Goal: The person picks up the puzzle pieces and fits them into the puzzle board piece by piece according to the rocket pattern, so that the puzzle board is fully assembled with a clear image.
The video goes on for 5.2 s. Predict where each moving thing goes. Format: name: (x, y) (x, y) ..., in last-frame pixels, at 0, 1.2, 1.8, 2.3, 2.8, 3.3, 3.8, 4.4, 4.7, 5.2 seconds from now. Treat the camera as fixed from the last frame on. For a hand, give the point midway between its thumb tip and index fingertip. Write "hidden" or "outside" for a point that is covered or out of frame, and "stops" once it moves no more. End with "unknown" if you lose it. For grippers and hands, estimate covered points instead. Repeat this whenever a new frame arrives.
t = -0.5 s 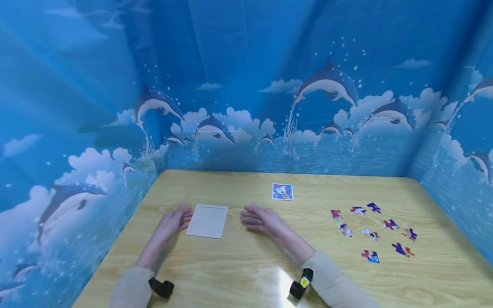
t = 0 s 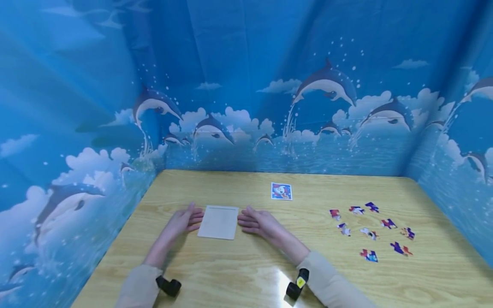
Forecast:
white square puzzle board: (219, 222) (248, 221) (265, 223) (280, 223) (283, 223) stops
red corner puzzle piece: (335, 214) (335, 214) (335, 214) (335, 214) (335, 214) (335, 214) (335, 214) (333, 213) (330, 209) (305, 206)
right hand: (244, 211) (273, 209) (291, 211) (305, 211) (310, 209) (325, 196) (335, 210) (334, 213) (330, 205) (307, 202)

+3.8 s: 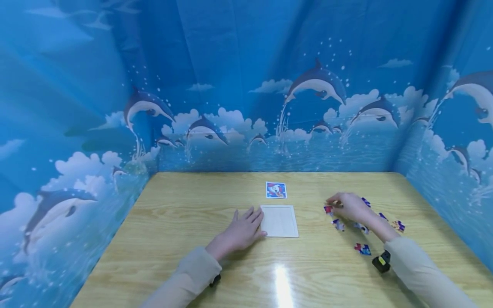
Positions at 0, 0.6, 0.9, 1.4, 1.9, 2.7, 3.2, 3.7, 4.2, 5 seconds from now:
red corner puzzle piece: (328, 210) (327, 209) (324, 205) (300, 204) (275, 207) (267, 212) stops
right hand: (329, 207) (327, 209) (323, 201) (301, 200) (276, 205) (269, 210) (274, 198) (304, 183) (342, 185) (348, 205)

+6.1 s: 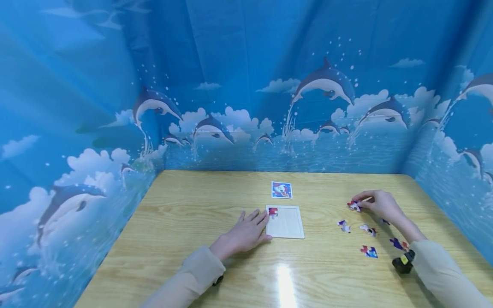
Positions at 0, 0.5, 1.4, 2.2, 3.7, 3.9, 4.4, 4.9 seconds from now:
red, white and purple puzzle piece: (354, 205) (336, 198) (296, 199) (281, 211) stops
right hand: (356, 203) (337, 195) (297, 196) (282, 209) (284, 200) (293, 193) (328, 175) (362, 178)

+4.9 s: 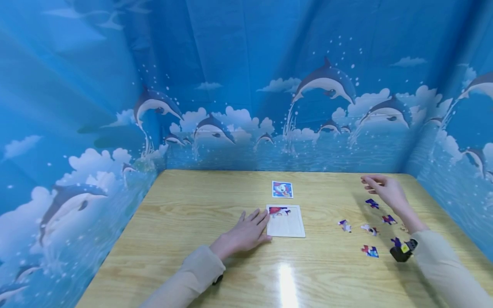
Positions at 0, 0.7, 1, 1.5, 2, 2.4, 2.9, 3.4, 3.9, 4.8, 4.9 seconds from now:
dark purple corner puzzle piece: (372, 204) (372, 204) (372, 203) (371, 203) (367, 200) (354, 194) (335, 190) (312, 197) (296, 206) (292, 212) (292, 212)
right hand: (363, 177) (371, 201) (371, 203) (372, 202) (369, 196) (357, 190) (336, 185) (314, 193) (297, 204) (292, 209) (292, 210)

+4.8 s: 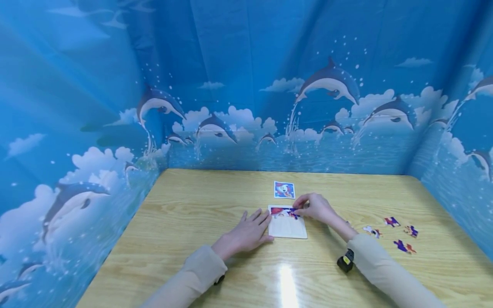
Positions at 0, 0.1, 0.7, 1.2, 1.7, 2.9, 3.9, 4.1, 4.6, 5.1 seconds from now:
purple and white edge puzzle piece: (348, 227) (348, 227) (348, 227) (348, 227) (348, 227) (348, 227) (347, 225) (346, 222) (329, 212) (303, 206)
right hand: (294, 210) (294, 210) (293, 211) (293, 211) (296, 204) (341, 216) (345, 227) (345, 223) (327, 210) (303, 204)

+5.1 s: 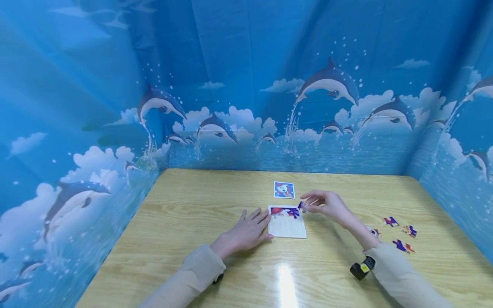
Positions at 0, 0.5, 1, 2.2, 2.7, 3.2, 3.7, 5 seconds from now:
purple and white edge puzzle piece: (303, 206) (282, 215) (277, 219) stops
right hand: (303, 204) (282, 213) (278, 217) (276, 213) (298, 199) (336, 193) (362, 216) (363, 223)

